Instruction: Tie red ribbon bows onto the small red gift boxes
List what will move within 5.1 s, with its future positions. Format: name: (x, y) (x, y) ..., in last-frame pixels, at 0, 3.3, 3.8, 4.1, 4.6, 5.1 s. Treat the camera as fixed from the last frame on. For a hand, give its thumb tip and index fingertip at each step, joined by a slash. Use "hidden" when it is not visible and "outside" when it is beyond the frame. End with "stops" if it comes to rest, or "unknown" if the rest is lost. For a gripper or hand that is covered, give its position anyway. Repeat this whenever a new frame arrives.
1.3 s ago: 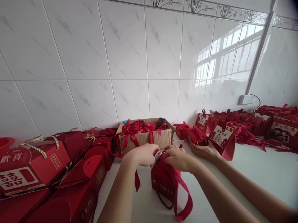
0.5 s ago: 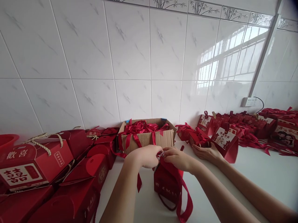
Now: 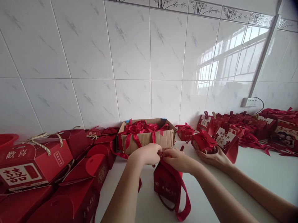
small red gift box with cord handle: (167, 180) (168, 184) (182, 194) (167, 190) (167, 180) (167, 181)
red satin ribbon: (181, 183) (183, 148) (188, 153) (180, 153) (149, 155) (154, 168)
right hand: (165, 159)/(164, 164) (194, 129)/(195, 133) (200, 124)/(203, 129) (193, 127)/(195, 130) (192, 128)/(194, 131) (193, 130)/(193, 125)

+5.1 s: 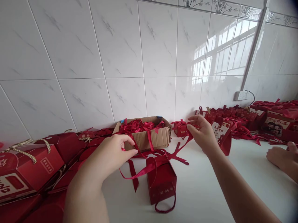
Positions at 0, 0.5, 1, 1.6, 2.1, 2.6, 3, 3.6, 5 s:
small red gift box with cord handle: (162, 180) (160, 181) (161, 182) (162, 182) (164, 182) (166, 190) (166, 193) (168, 195) (174, 198)
red satin ribbon: (148, 168) (173, 153) (171, 155) (173, 152) (172, 154) (147, 147) (152, 146) (156, 144) (173, 137)
left hand: (136, 149)/(133, 149) (124, 141)/(124, 138) (121, 127)/(115, 120) (128, 125)/(126, 114) (129, 118)/(115, 117) (133, 118)/(129, 113) (147, 125)/(143, 114) (153, 124)/(152, 113) (170, 137)/(152, 101)
right hand: (186, 126)/(187, 121) (202, 119)/(203, 115) (189, 130)/(186, 131) (196, 123)/(192, 123) (192, 119)/(194, 125) (194, 120)/(194, 127) (200, 120)/(200, 128) (205, 117)/(202, 124) (174, 136)/(167, 140)

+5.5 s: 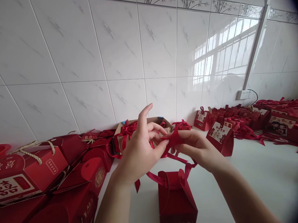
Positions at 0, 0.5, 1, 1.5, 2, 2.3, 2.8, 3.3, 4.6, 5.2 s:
small red gift box with cord handle: (177, 198) (177, 198) (177, 198) (177, 198) (177, 198) (177, 198) (177, 198) (177, 198) (174, 215) outside
red satin ribbon: (173, 140) (176, 152) (176, 157) (169, 154) (181, 152) (176, 162) (170, 175) (176, 166) (173, 200) (172, 209)
left hand: (168, 140)/(153, 105) (163, 144)/(162, 119) (169, 139)/(165, 128) (166, 134)/(166, 125) (167, 139)/(172, 123) (161, 155)/(165, 132) (158, 165)/(167, 143) (146, 156)/(151, 142) (156, 189)/(147, 209) (157, 204)/(136, 211)
right hand: (173, 145)/(166, 146) (175, 145)/(167, 154) (175, 154)/(166, 159) (174, 148)/(167, 153) (183, 148)/(171, 147) (181, 157)/(169, 154) (183, 177)/(168, 175) (211, 160)/(199, 161) (189, 185)/(201, 211) (194, 198)/(207, 213)

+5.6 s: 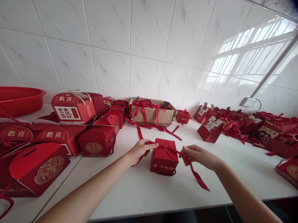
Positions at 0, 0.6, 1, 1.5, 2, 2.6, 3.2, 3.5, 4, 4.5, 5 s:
small red gift box with cord handle: (164, 157) (165, 159) (164, 159) (165, 159) (165, 160) (164, 161) (164, 162) (164, 163) (165, 162) (163, 165) (164, 165)
red satin ribbon: (166, 148) (171, 149) (169, 145) (168, 144) (172, 135) (169, 142) (165, 145) (167, 146) (169, 147) (166, 149) (165, 149)
left hand: (160, 146)/(151, 146) (161, 147)/(153, 147) (162, 148)/(157, 147) (161, 143)/(152, 147) (177, 134)/(178, 136) (167, 143)/(166, 143) (163, 146)/(161, 148) (162, 146)/(164, 149) (164, 149)/(164, 146) (163, 150)/(164, 150) (164, 149)/(168, 151)
right hand: (182, 147)/(182, 158) (179, 146)/(175, 146) (174, 142)/(169, 139) (172, 142)/(168, 140) (166, 147)/(164, 151) (167, 145)/(166, 145) (168, 146)/(165, 148) (168, 146)/(165, 152) (170, 144)/(164, 150) (173, 152)/(168, 144) (169, 146)/(166, 142)

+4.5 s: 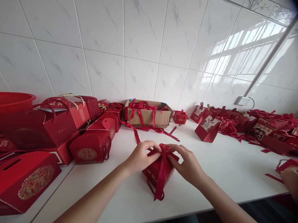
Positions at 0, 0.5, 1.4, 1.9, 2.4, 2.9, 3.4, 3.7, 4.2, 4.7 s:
small red gift box with cord handle: (161, 170) (160, 170) (160, 167) (158, 168) (159, 170) (159, 169) (158, 167) (158, 164) (157, 163) (195, 119)
red satin ribbon: (163, 152) (162, 152) (154, 157) (154, 157) (166, 157) (167, 157) (164, 156) (160, 153) (196, 115) (196, 115)
left hand: (161, 153)/(162, 153) (161, 152)/(165, 154) (155, 146)/(157, 155) (155, 144)/(153, 150) (167, 152)/(156, 155) (167, 155)/(154, 157) (165, 151)/(158, 156) (164, 148)/(157, 145) (143, 135)/(146, 141) (147, 138)/(147, 143)
right hand: (171, 155)/(165, 147) (166, 149)/(163, 144) (175, 157)/(160, 152) (175, 162)/(158, 162) (174, 149)/(174, 151) (174, 163)/(185, 173) (177, 170)/(185, 177) (177, 169)/(187, 180) (170, 180)/(165, 142) (186, 145)/(187, 141)

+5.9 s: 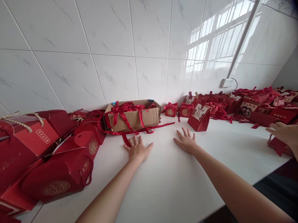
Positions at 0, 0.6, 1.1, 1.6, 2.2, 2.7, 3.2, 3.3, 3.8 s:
left hand: (153, 142)/(140, 136) (151, 132)/(138, 131) (147, 130)/(136, 129) (147, 130)/(136, 130) (149, 131)/(137, 130) (150, 133)/(138, 129) stops
right hand: (174, 137)/(177, 130) (160, 124)/(163, 117) unknown

